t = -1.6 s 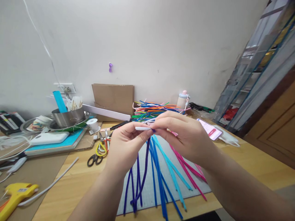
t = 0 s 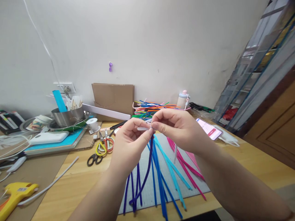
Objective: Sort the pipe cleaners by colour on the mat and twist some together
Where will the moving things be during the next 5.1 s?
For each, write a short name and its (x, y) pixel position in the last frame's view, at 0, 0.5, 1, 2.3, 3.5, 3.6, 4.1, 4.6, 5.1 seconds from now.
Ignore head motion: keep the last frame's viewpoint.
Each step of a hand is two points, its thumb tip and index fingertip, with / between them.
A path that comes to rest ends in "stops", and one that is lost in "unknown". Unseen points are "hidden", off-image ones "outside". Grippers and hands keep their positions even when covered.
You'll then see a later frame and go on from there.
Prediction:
purple pipe cleaner: (148, 171) (150, 171) (151, 171) (143, 175) (143, 174) (144, 174) (142, 174) (148, 174) (144, 174)
white pipe cleaner: (176, 149) (146, 130) (147, 129) (150, 132) (148, 130) (184, 152) (180, 149) (178, 150) (182, 145)
left hand: (155, 129)/(150, 129) (155, 130)/(152, 130) (154, 130)/(153, 129) (157, 132)/(155, 132) (156, 131)/(154, 131) (156, 131)/(154, 131) (155, 131)/(154, 131) (157, 131)/(154, 130) (157, 132)/(156, 132)
right hand: (153, 124)/(153, 128) (152, 126)/(153, 129) (156, 129)/(153, 128) (158, 135)/(162, 138) (156, 131)/(156, 133) (156, 130)/(155, 130) (156, 129)/(156, 130) (158, 129)/(154, 131) (155, 130)/(159, 133)

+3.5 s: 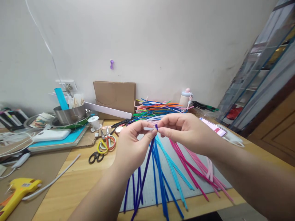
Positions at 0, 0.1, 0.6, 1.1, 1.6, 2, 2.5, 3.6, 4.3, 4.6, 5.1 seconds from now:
purple pipe cleaner: (145, 175) (145, 175) (143, 174) (150, 175) (146, 175) (148, 175) (149, 175) (147, 173) (155, 175) (156, 175) (158, 174)
white pipe cleaner: (150, 129) (188, 153) (183, 150) (181, 150) (185, 146) (186, 147) (149, 129) (180, 152) (149, 128) stops

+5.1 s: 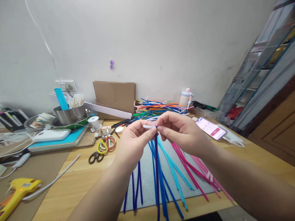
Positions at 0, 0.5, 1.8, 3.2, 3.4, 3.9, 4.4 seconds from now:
purple pipe cleaner: (157, 175) (152, 176) outside outside outside outside (161, 208)
white pipe cleaner: (149, 127) (191, 153) (236, 190) outside (161, 169) (176, 174) (205, 174)
left hand: (158, 127)/(156, 128) (166, 134)/(163, 137) (145, 173)/(141, 161) (164, 173)/(160, 167) (151, 174)/(148, 173) (151, 181)/(151, 179) (159, 174)/(159, 179)
right hand: (158, 127)/(158, 129) (162, 123)/(163, 127) (228, 162)/(223, 160) (164, 171)/(159, 168) (171, 172)/(160, 164) (191, 175)/(181, 173) (164, 177)/(161, 176)

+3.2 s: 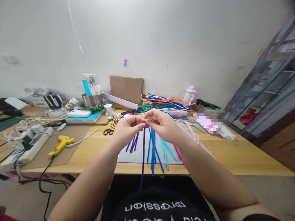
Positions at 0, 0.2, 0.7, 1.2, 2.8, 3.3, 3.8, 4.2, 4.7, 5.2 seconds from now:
purple pipe cleaner: (143, 161) (139, 157) (138, 161) (147, 153) (136, 166) (138, 168) (144, 163) (138, 160) (134, 163) (131, 154)
white pipe cleaner: (175, 148) (146, 124) (157, 134) (178, 140) (172, 127) (167, 125) (175, 132) (164, 131) (167, 140) (159, 137)
left hand: (147, 125)/(146, 124) (140, 125)/(139, 127) (142, 136)/(142, 136) (149, 138)/(148, 141) (154, 135)/(155, 129) (157, 136)/(157, 139) (107, 129)/(103, 134) (143, 144)/(143, 140) (138, 146)/(137, 146) (131, 157)/(126, 148)
right hand: (146, 121)/(144, 121) (151, 125)/(146, 122) (165, 133)/(161, 134) (152, 139)/(150, 140) (150, 137)/(150, 139) (145, 136)/(149, 140) (158, 143)/(156, 144) (147, 146)/(145, 146) (144, 150)/(141, 149) (135, 143)/(136, 146)

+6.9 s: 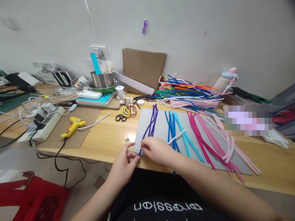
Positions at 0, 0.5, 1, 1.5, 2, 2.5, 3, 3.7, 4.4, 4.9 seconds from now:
purple pipe cleaner: (130, 181) (136, 156) (133, 152) (136, 160) (153, 141) (183, 152) (183, 154) (182, 154) stops
white pipe cleaner: (170, 142) (165, 144) (173, 139) (145, 128) (140, 92) (123, 130) (128, 127) (130, 128) (131, 128) (133, 128)
left hand: (139, 156)/(136, 145) (136, 159)/(136, 158) (133, 154)/(138, 151) (151, 131)/(150, 129) (133, 119)/(128, 120) (133, 151)/(135, 150) (134, 151)/(134, 151) (133, 154)/(135, 152) (133, 152)/(135, 150) (135, 155)/(137, 151)
right hand: (144, 148)/(143, 150) (140, 149)/(139, 151) (144, 145)/(143, 147) (152, 129)/(152, 133) (147, 140)/(137, 126) (158, 155)/(148, 154) (158, 160)/(150, 156) (159, 160)/(149, 155) (158, 157)/(150, 153) (160, 158)/(150, 153)

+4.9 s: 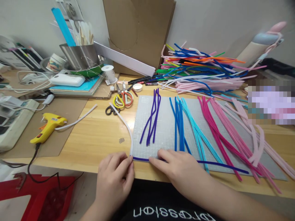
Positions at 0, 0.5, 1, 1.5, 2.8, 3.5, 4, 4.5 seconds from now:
purple pipe cleaner: (197, 161) (196, 158) (195, 157) (198, 160) (201, 158) (199, 155) (174, 132) (142, 161)
left hand: (131, 164)/(134, 159) (131, 164)/(134, 160) (131, 163)/(133, 160) (131, 164)/(133, 162) (131, 163)/(133, 162) (130, 163)/(133, 163) (131, 164)/(133, 164) (131, 165)/(132, 166)
right hand: (165, 166)/(151, 160) (164, 170)/(149, 162) (163, 168)/(152, 163) (166, 173)/(159, 170) (169, 168)/(157, 163) (168, 169)/(158, 163) (158, 164)/(160, 165) (151, 159)/(154, 164)

